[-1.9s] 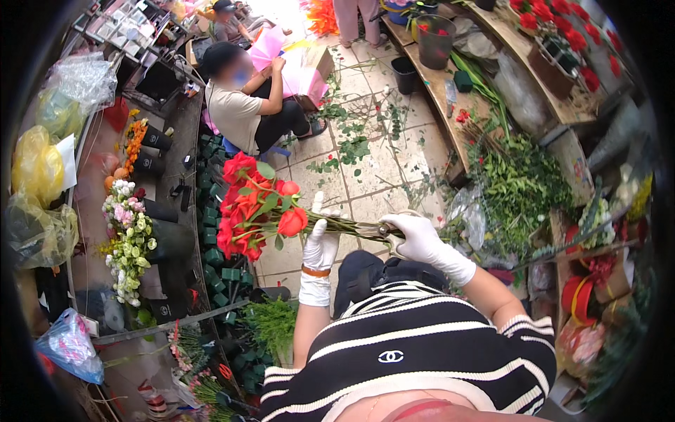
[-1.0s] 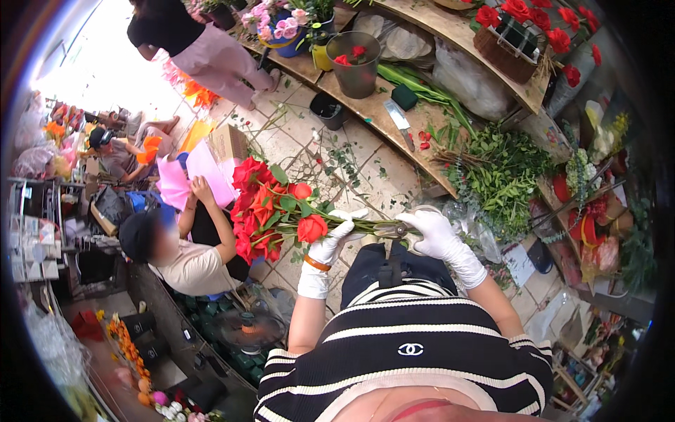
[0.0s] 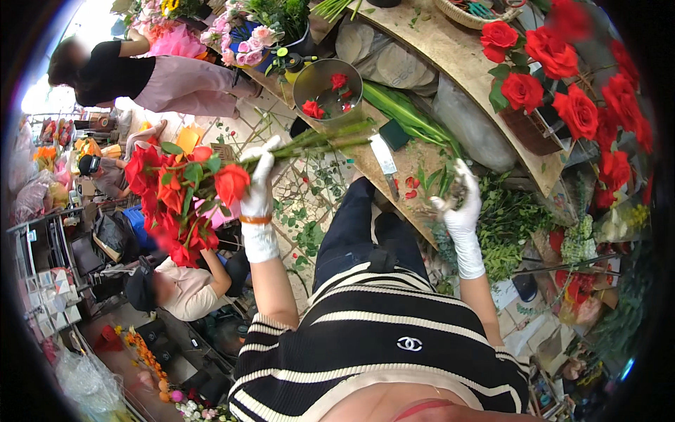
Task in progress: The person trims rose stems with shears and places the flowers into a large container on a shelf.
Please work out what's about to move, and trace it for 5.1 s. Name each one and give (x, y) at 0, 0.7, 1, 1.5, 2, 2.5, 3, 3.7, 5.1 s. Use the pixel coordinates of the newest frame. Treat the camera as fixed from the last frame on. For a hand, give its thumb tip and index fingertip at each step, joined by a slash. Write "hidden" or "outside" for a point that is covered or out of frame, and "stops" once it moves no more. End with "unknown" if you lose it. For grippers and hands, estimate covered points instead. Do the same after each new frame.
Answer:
bunch of red roses: (200, 190) (313, 37) (336, 41) (348, 52) stops
pruning shears: (457, 192) (450, 228) (439, 231) (436, 229) (428, 224) (436, 192) (487, 208) (506, 250) (520, 243)
red rose: hidden hidden hidden hidden (327, 91) (293, 72) (426, 97) (522, 165) (463, 138)
left hand: (269, 155)/(270, 148) (331, 91)/(331, 88) (352, 106)/(350, 101) (335, 107)/(337, 103) (328, 102)/(331, 100) (290, 75)/(289, 68) (445, 124)/(445, 116) (507, 244)/(532, 211) (500, 162)/(505, 155)
right hand: (432, 200)/(460, 170) (439, 222)/(460, 217) (424, 228)/(446, 222) (426, 230)/(444, 218) (418, 223)/(437, 214) (422, 198)/(441, 184) (470, 207)/(497, 196) (499, 241)/(514, 232) (517, 246)/(510, 233)

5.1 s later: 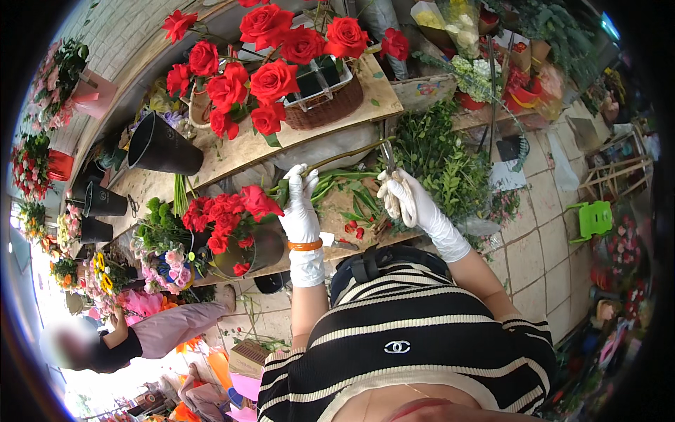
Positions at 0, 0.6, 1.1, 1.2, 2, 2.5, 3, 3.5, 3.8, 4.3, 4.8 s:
pruning shears: (392, 174) (413, 190) (414, 205) (417, 206) (422, 211) (422, 213) (422, 213) (421, 214) (423, 214) (428, 214) (415, 214)
red rose: (259, 203) (174, 231) (194, 22) (202, 21) (235, 29) (193, 16) (198, 12) (223, 24) (231, 28) (268, 23) (248, 41)
left hand: (292, 177)/(296, 167) (193, 166)/(195, 149) (231, 27)/(227, 36) (232, 26)/(230, 37) (259, 35)/(249, 42) (222, 20)/(218, 30) (227, 19)/(227, 27) (247, 28)/(249, 24) (251, 26)/(256, 21) (266, 37)/(262, 33) (270, 57)/(260, 55)
right hand: (389, 181)/(382, 180) (409, 197)/(404, 197) (414, 205)/(408, 206) (415, 205)/(409, 208) (433, 203)/(412, 210) (426, 208)/(414, 213) (430, 205)/(414, 211) (426, 209)/(414, 213) (428, 207)/(415, 213) (422, 205)/(413, 211) (416, 205)/(410, 211)

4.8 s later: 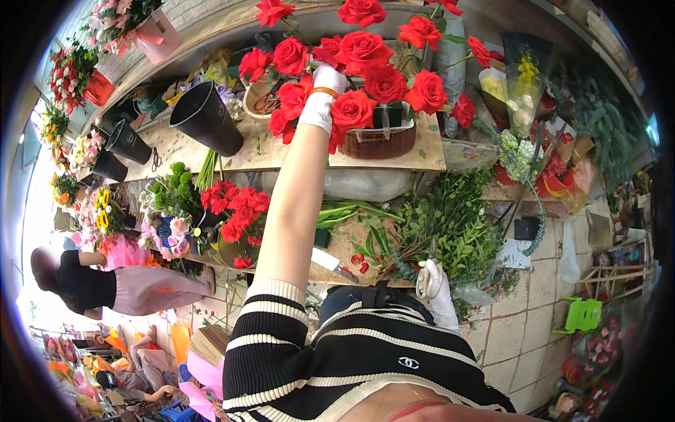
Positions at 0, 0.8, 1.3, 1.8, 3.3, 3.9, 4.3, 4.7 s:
pruning shears: (427, 270) (416, 277) hidden hidden (407, 242) (436, 257) (443, 272) (438, 277)
orange-red rose with leaves: hidden hidden hidden hidden (340, 226) (417, 259) (418, 203) (423, 198)
left hand: (346, 75)/(336, 68) (348, 214)/(353, 190) (293, 266)/(292, 266) (232, 252)/(235, 249) (345, 229)/(350, 211) (431, 274)/(427, 252) (435, 256)/(439, 246) (439, 259)/(440, 252)
right hand: (432, 263)/(423, 266) (420, 264)/(411, 269) (404, 277)/(407, 283) (427, 299)/(433, 304) (387, 254)/(406, 231) (427, 264)/(445, 245) stops

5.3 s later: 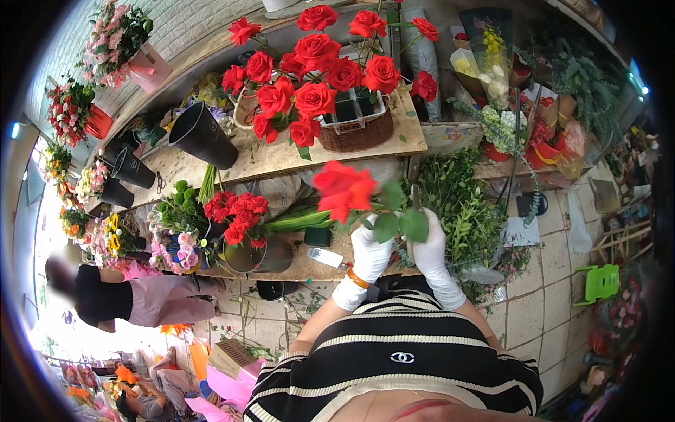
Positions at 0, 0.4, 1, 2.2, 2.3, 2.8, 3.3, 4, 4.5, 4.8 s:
pruning shears: (412, 209) (429, 218) (444, 227) (398, 235) (393, 241) (312, 266) (300, 271) (301, 272) (306, 250) (331, 243)
orange-red rose with leaves: (344, 190) (343, 160) (315, 158) (341, 169) (373, 161) (448, 50) (415, 33) (401, 47) (406, 53) (406, 53)
left hand: (395, 223)/(395, 215) (396, 208)/(394, 200) (370, 175)/(370, 169) (394, 216)/(395, 213) (394, 221)/(395, 214) (290, 238)/(299, 234) (276, 243)/(286, 240) (276, 243)/(287, 241) (283, 228)/(290, 220) (320, 214)/(322, 203)
right hand: (408, 231)/(419, 211) (418, 231)/(428, 211) (435, 241)/(434, 227) (408, 230)/(410, 212) (403, 229)/(402, 217) (398, 82)/(399, 75) (396, 76)/(392, 69) (374, 99)/(377, 85) (361, 171)/(358, 161) (339, 252)/(344, 230)

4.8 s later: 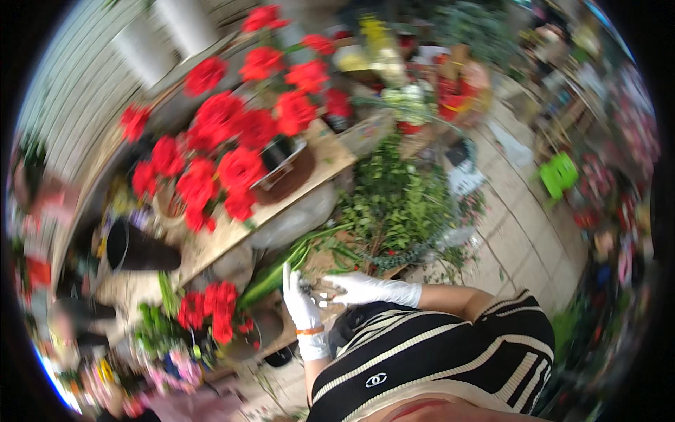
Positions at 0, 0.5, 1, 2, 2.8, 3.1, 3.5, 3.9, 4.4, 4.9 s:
pruning shears: (320, 295) (343, 282) hidden hidden (346, 262) (379, 243) (375, 238) (390, 235) (442, 233) (436, 246)
red rose: hidden hidden (221, 333) (206, 377) (156, 379) (241, 267) (274, 254) (300, 250) (286, 205) (271, 186)
left hand: (295, 275)/(289, 264) (248, 282)/(242, 269) (268, 325)/(267, 319) (222, 365)/(219, 364) (197, 356)/(203, 350) (284, 252)/(276, 243) (307, 242)/(300, 234) (343, 234)/(343, 225) (287, 190)/(274, 176) (275, 178)/(267, 169)
right hand: (331, 299)/(323, 277) (343, 287)/(344, 270) (405, 277)/(411, 277) (396, 276)/(400, 276) (334, 274)/(334, 247) (369, 265)/(370, 244) (383, 241)/(368, 243) (400, 233)/(384, 244) (442, 227)/(433, 230) (437, 231)/(427, 239)

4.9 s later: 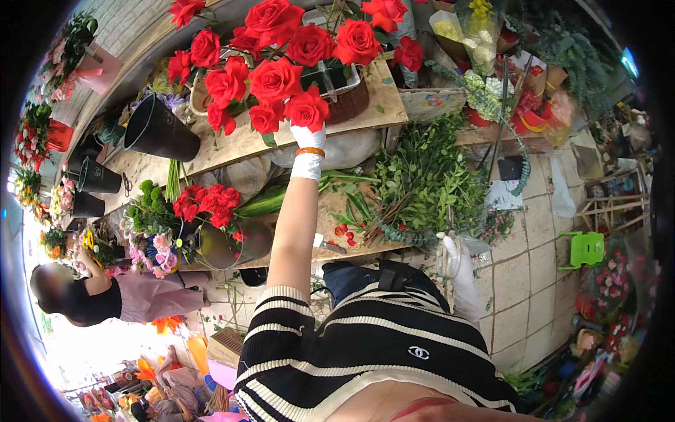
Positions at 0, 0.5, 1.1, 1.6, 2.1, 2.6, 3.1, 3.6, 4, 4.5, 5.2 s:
pruning shears: (446, 248) (444, 246) (443, 244) (444, 243) (447, 245) (456, 248) (413, 257) (364, 250) (350, 256) (341, 252) (346, 259)
red rose: (307, 110) (312, 112) (315, 105) (317, 102) (320, 98) (325, 91) (305, 108) stops
small red rosebud: hidden hidden hidden hidden hidden (237, 238) (237, 238) (237, 238) (238, 244) (190, 243) (187, 242)
left hand: (318, 103)/(313, 92) (325, 106)/(319, 97) (324, 99)/(318, 90) (322, 99)/(319, 91) (324, 96)/(321, 90) (324, 87)/(321, 86) (301, 167)/(299, 161) (243, 242)/(244, 237) (245, 245)/(245, 241) (210, 244)/(210, 245) (223, 222)/(219, 221)
right hand: (454, 234)/(440, 236) (448, 237)/(438, 237) (448, 232)/(441, 231) (447, 232)/(441, 230) (452, 234)/(444, 233) (455, 242)/(444, 244) (416, 245)/(409, 245) (360, 238)/(359, 243) (347, 243)/(346, 245) (336, 240)/(336, 243) (343, 249)/(342, 251)

